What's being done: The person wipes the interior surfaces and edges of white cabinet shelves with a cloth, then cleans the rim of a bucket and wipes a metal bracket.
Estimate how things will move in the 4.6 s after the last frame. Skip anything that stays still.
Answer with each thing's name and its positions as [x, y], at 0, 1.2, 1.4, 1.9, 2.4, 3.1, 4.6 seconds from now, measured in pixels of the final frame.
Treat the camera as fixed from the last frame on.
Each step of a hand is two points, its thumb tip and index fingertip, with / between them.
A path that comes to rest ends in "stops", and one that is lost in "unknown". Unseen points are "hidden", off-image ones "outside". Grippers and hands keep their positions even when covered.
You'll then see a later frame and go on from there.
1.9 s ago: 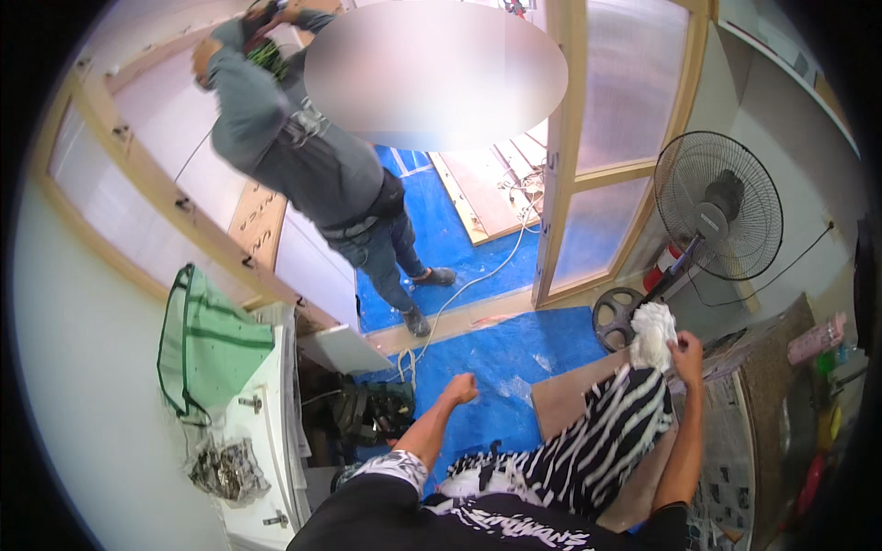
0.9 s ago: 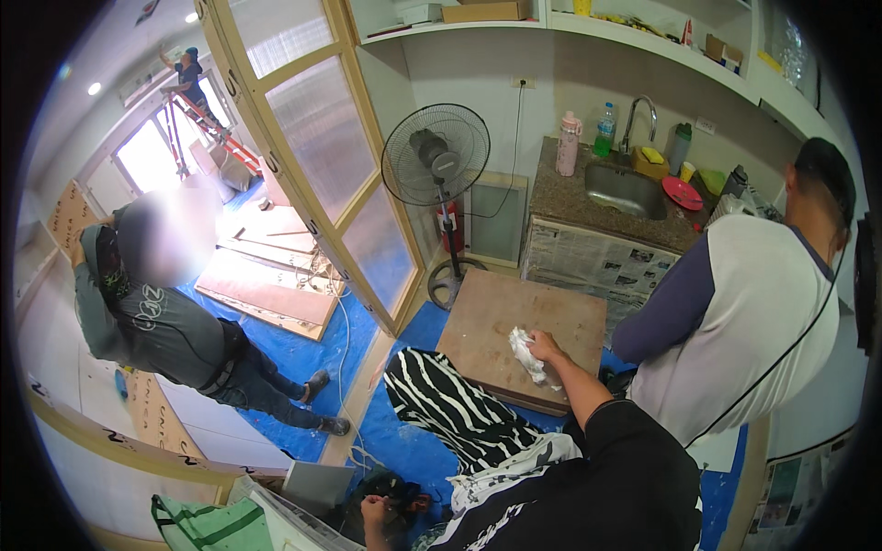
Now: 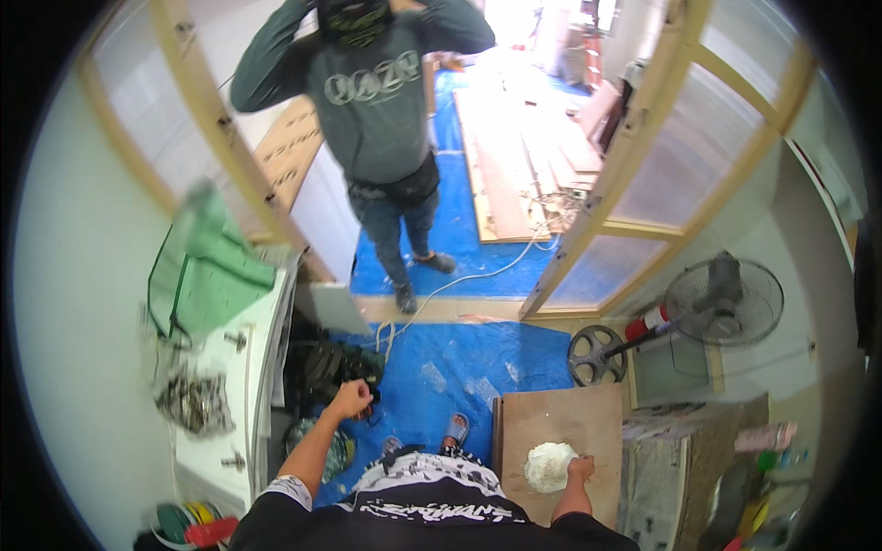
green lidded paint bucket: [317, 448] [317, 448] [317, 448] [313, 455] [314, 457] [325, 450] [337, 454]
left hand: [372, 399]/[365, 399] [358, 517]/[361, 520] [375, 499]/[374, 502] [340, 457]/[353, 463] [342, 458]/[350, 461] [354, 451]/[363, 450] [336, 468]/[345, 464]
right hand: [579, 461]/[584, 458] [408, 370]/[415, 363] [375, 375]/[377, 372] [411, 373]/[408, 373] [369, 398]/[369, 397] [334, 420]/[326, 410] [330, 463]/[326, 469]

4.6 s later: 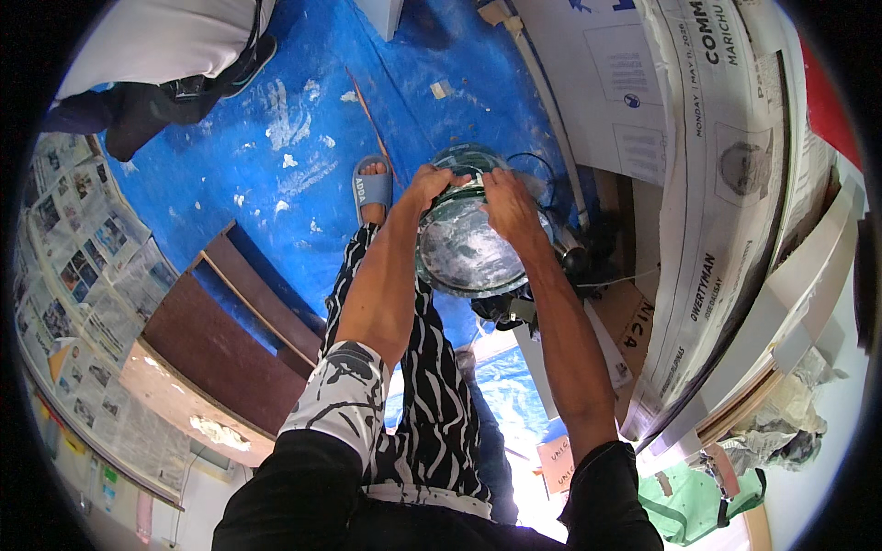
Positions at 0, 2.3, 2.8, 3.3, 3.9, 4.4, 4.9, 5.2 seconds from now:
white putty-covered round plate: [219, 433] [219, 433] [219, 433] [219, 433] [239, 409] [202, 473] [161, 519] [169, 517]
green lidded paint bucket: [477, 223] [427, 443] stops
metal utility knife: hidden [415, 493] [203, 397] [153, 403] [89, 345] hidden [60, 388] [68, 405]
left hand: [468, 176]/[456, 180] [478, 332]/[466, 323] [387, 387]/[395, 374] [278, 415]/[289, 402] [268, 394]/[282, 389] [208, 460]/[207, 454] [183, 527]/[176, 520] [184, 518]/[178, 513]
right hand: [484, 204]/[487, 184] [407, 497]/[403, 488] [201, 400]/[207, 384] [152, 397]/[153, 394] [87, 343]/[89, 338] unknown

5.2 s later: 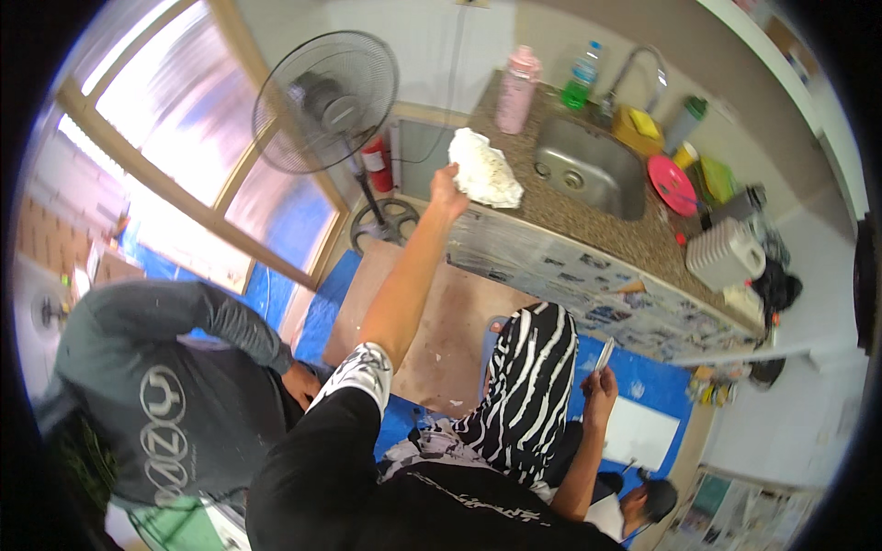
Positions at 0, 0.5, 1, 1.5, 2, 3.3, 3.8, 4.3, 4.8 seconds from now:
white putty-covered round plate: [484, 169] [494, 193] [483, 195] stops
metal utility knife: [604, 358] [687, 411] [497, 232] [440, 306] [472, 410] [367, 399] [442, 504] [376, 464] [340, 482]
left hand: [458, 164]/[469, 157] [484, 193]/[480, 190] [415, 305]/[417, 302] [432, 377]/[432, 370] [430, 406]/[434, 406] [408, 350]/[418, 326] [550, 456]/[569, 449] [407, 493]/[411, 437] [363, 507]/[367, 460]
right hand: [595, 372]/[595, 369] [622, 351]/[625, 341] [480, 241]/[481, 220] [449, 313]/[444, 295] [487, 409]/[476, 399] [398, 421]/[391, 392] [447, 516]/[472, 491] [401, 486]/[402, 466] [369, 489]/[368, 475]

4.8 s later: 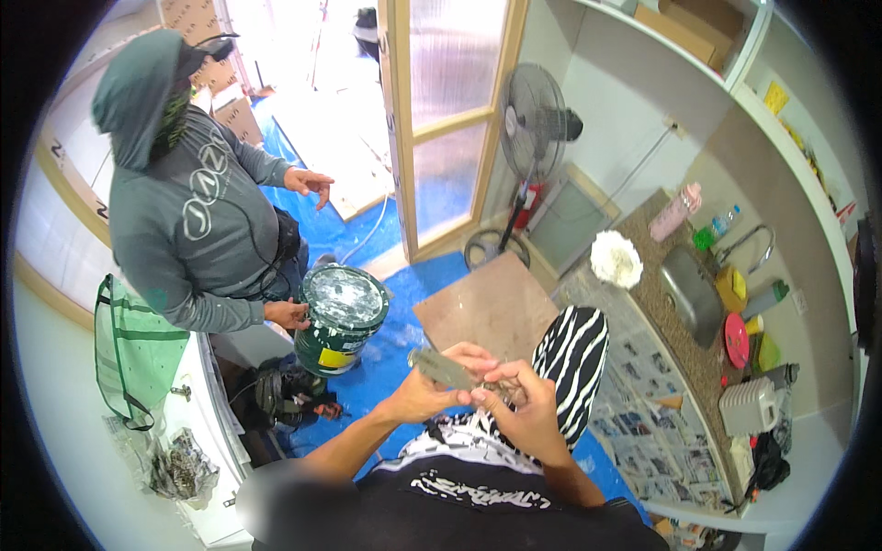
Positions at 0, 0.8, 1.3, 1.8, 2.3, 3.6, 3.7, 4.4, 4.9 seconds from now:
metal utility knife: [455, 372] [619, 113] outside hidden hidden hidden hidden hidden hidden
left hand: [472, 401]/[493, 365] [629, 139]/[631, 136] outside unknown
right hand: [477, 391]/[488, 378] [636, 145]/[641, 135] outside unknown

